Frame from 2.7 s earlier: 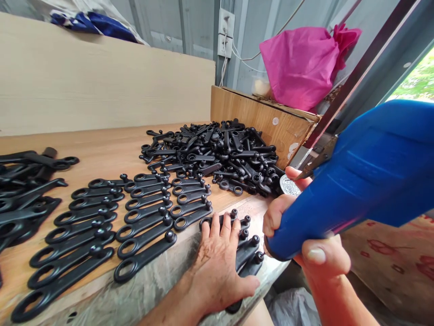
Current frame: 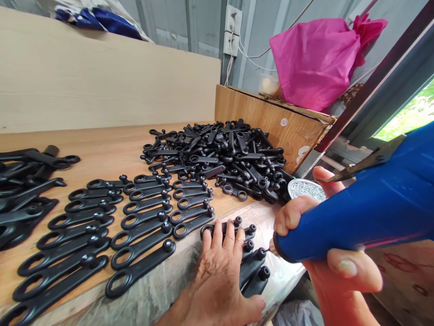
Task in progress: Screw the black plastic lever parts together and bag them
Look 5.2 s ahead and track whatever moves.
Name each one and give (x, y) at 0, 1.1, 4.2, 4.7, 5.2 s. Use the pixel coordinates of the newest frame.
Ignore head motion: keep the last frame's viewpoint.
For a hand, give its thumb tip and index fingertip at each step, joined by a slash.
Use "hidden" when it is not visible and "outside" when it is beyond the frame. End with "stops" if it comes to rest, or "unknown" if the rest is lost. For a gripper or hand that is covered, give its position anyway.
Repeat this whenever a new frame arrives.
blue electric screwdriver: (366, 204) (336, 202) (182, 124) (78, 119) (35, 127)
bunch of black plastic levers: (68, 246) (68, 246) (86, 252) (57, 293) (79, 279)
left hand: (260, 302)/(241, 230) (260, 299)/(242, 230) (102, 282)/(86, 227) outside/(68, 255) (95, 312)/(97, 246)
right hand: (337, 262)/(320, 167) (295, 250)/(298, 229) (119, 167)/(156, 162) outside/(50, 171) outside/(22, 168)

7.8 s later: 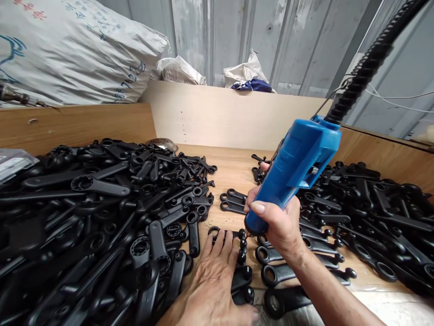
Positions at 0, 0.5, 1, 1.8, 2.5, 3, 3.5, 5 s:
blue electric screwdriver: (292, 172) (285, 175) (275, 180) (292, 175) (282, 179) (274, 184) (307, 205) (311, 183)
left hand: (261, 310)/(239, 241) (255, 314)/(238, 242) (259, 313)/(240, 241) (262, 314)/(242, 239) (261, 312)/(246, 247) (262, 314)/(250, 241) (262, 316)/(246, 244) (261, 315)/(244, 240)
right hand: (251, 202)/(252, 204) (246, 204)/(251, 204) (240, 208)/(247, 206) (255, 209)/(251, 180) (246, 216)/(244, 213) (235, 226)/(240, 223) (256, 240)/(259, 233) (263, 235)/(263, 183)

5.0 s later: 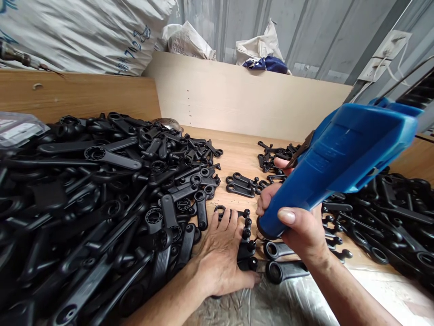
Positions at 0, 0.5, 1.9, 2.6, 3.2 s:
blue electric screwdriver: (332, 163) (329, 164) (338, 173) (333, 173) (331, 176)
right hand: (278, 209)/(276, 164) (274, 209)/(274, 166) (286, 233)/(278, 169) (282, 237)/(277, 168) (275, 238)/(271, 173)

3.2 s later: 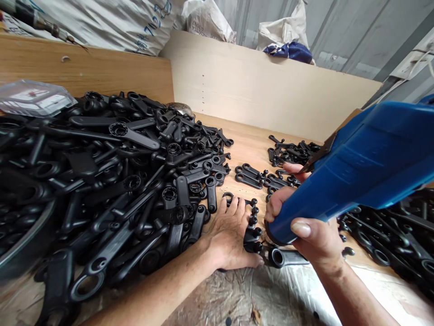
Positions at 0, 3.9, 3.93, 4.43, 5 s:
blue electric screwdriver: (356, 169) outside outside outside outside
small bunch of black plastic levers: (250, 175) (250, 175) (250, 175) (252, 176) (243, 193)
left hand: (266, 263)/(251, 210) outside outside (254, 195)/(253, 168) (252, 204)/(243, 183)
right hand: (292, 222)/(287, 164) outside outside (421, 207)/(433, 206) (406, 219)/(411, 207)

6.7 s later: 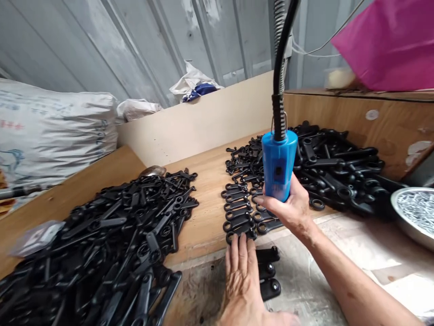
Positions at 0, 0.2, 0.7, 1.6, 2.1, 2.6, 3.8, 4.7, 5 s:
blue electric screwdriver: (279, 165) (279, 164) (282, 162) (282, 165) (284, 165) (297, 171) (265, 173) (258, 183) (265, 184)
small bunch of black plastic levers: (264, 272) (258, 267) (261, 263) (244, 270) (246, 270) (248, 275) (242, 265) (245, 269) (242, 266)
black plastic lever: (241, 234) (241, 234) (241, 234) (241, 234) (243, 237) (243, 242) stops
left hand: (289, 318)/(250, 238) (274, 297)/(244, 229) (251, 264)/(265, 261) (233, 261)/(242, 260) (251, 268)/(248, 236) (250, 277)/(248, 244) (244, 261)/(251, 246) (247, 262)/(252, 245) (241, 266)/(249, 244)
right hand: (255, 196)/(264, 173) (255, 196)/(264, 168) (256, 195)/(265, 167) (255, 196)/(264, 168) (252, 198)/(263, 186) (253, 204)/(268, 174) (237, 204)/(254, 170) (225, 216)/(235, 191) (226, 220)/(235, 215)

